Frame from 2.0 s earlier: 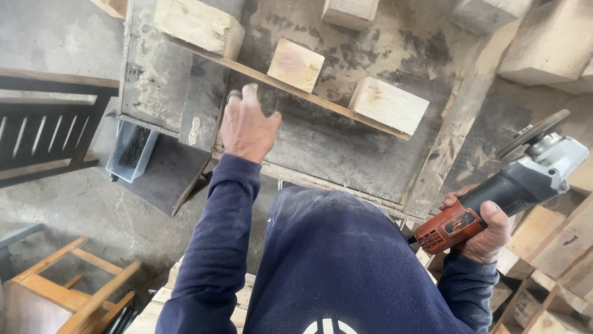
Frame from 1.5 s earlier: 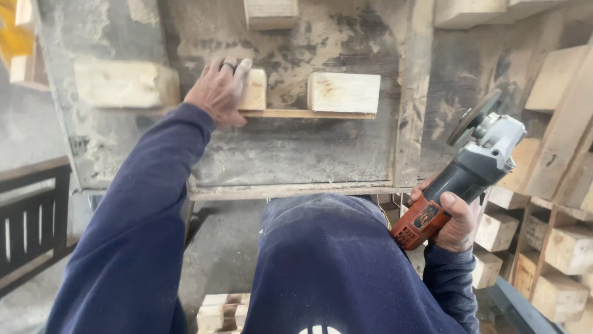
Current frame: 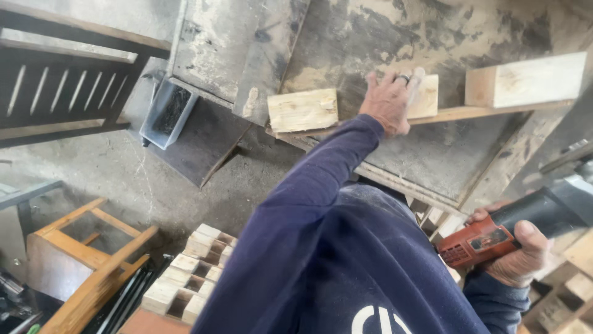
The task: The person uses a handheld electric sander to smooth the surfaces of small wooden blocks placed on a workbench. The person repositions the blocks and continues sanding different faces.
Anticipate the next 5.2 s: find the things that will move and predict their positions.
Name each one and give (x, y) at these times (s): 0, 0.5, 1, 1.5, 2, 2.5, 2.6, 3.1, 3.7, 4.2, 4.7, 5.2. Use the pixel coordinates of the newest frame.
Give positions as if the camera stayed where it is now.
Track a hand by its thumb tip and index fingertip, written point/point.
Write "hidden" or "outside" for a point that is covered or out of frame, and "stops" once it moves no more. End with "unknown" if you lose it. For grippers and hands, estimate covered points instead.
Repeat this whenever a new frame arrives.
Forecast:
orange and black angle grinder sander: (530, 215) (489, 191) (407, 174) (424, 170) (481, 165) (541, 166) (558, 166) outside (502, 165) (444, 175) (384, 170) (326, 166)
left hand: (401, 126)/(417, 71) (401, 176)/(389, 166) (440, 193)/(434, 181) (458, 183)/(450, 170) (517, 182)/(507, 172) (585, 183)/(569, 175) outside/(585, 176) outside (538, 183)/(526, 172) (474, 196)/(470, 181) (409, 185)/(409, 172) (348, 175)/(349, 161)
right hand: (519, 228)/(510, 208) (459, 217)/(492, 183) (411, 206)/(423, 164) (435, 203)/(443, 159) (484, 199)/(498, 159) (543, 197)/(556, 159) (559, 197)/(573, 160) outside (503, 194)/(517, 161) (439, 204)/(459, 172) (381, 199)/(398, 164) (326, 193)/(335, 151)

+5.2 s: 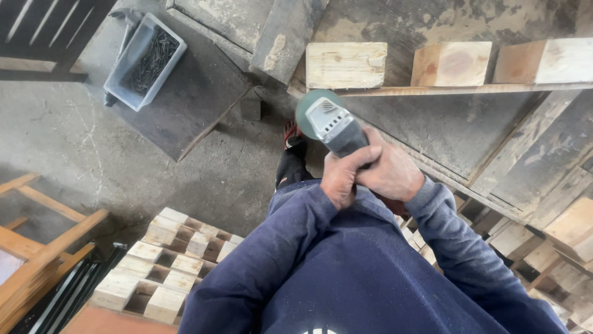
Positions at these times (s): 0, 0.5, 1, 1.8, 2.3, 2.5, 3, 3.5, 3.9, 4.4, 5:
orange and black angle grinder sander: (347, 140) (381, 147) (356, 130) (372, 139) (389, 134) (402, 119) (403, 109) (393, 121) (403, 101) (398, 108) (390, 130)
left hand: (374, 151)/(369, 138) (409, 164)/(406, 149) (383, 142)/(382, 130) (397, 150)/(396, 140) (417, 147)/(414, 138) (430, 136)/(427, 131) (434, 120)/(430, 116) (423, 135)/(419, 128) (432, 119)/(429, 117) (432, 111)/(427, 109) (417, 146)/(414, 136)
right hand: (347, 169)/(358, 124) (379, 179)/(394, 139) (359, 162)/(375, 118) (374, 170)/(387, 128) (391, 166)/(407, 127) (403, 153)/(417, 117) (405, 143)/(419, 107) (396, 157)/(406, 121) (408, 135)/(420, 107) (399, 139)/(410, 105) (389, 161)/(408, 125)

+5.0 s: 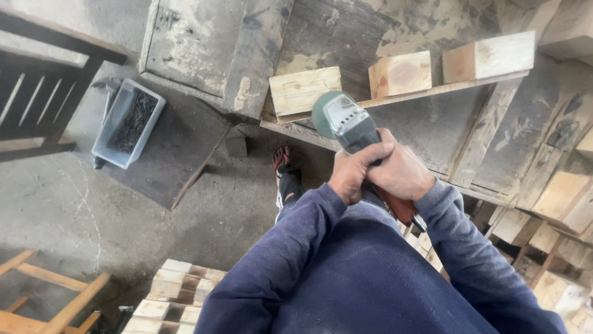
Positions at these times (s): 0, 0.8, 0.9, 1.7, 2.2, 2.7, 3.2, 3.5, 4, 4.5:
wooden slat with three blocks: (402, 79) (402, 79) (402, 79) (407, 66) (442, 45) (454, 4) (438, 68) (446, 38) (420, 48) (416, 103)
orange and black angle grinder sander: (358, 137) (440, 118) (450, 112) (583, 152) (579, 153) (564, 186) (495, 240) (497, 245) (492, 246) (447, 268)
left hand: (384, 146)/(380, 138) (470, 130)/(460, 128) (479, 123)/(468, 123) (482, 73)/(452, 72) (523, 2)/(465, 33) (499, 81)/(483, 55) (449, 142)/(451, 128) (490, 65)/(499, 32) (427, 71)/(435, 19) (414, 133)/(427, 91)
right hand: (363, 165)/(373, 130) (446, 149)/(452, 117) (456, 142)/(461, 115) (578, 157)/(569, 150) (574, 158)/(567, 149) (564, 190)/(555, 180) (496, 246)/(475, 234) (496, 248)/(476, 237) (495, 254)/(479, 239) (449, 276)/(436, 259)

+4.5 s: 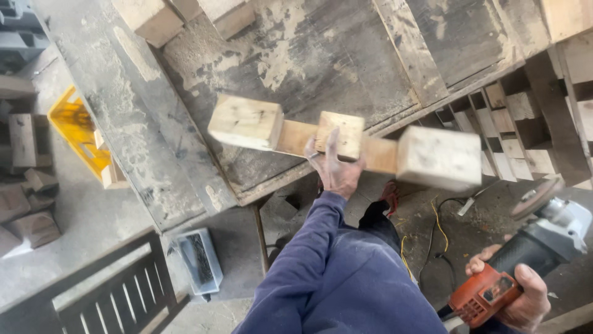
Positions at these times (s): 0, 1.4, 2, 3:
wooden slat with three blocks: (339, 138) (372, 48) (378, 57) (364, 39)
orange and black angle grinder sander: (521, 257) (460, 207) (442, 202) (435, 188)
left hand: (365, 155)/(334, 127) (453, 75)/(426, 92) (459, 71)/(436, 95) (449, 56)/(422, 79)
right hand: (524, 271)/(505, 248) (463, 214)/(448, 199) (443, 206)/(430, 195) (439, 196)/(425, 181)

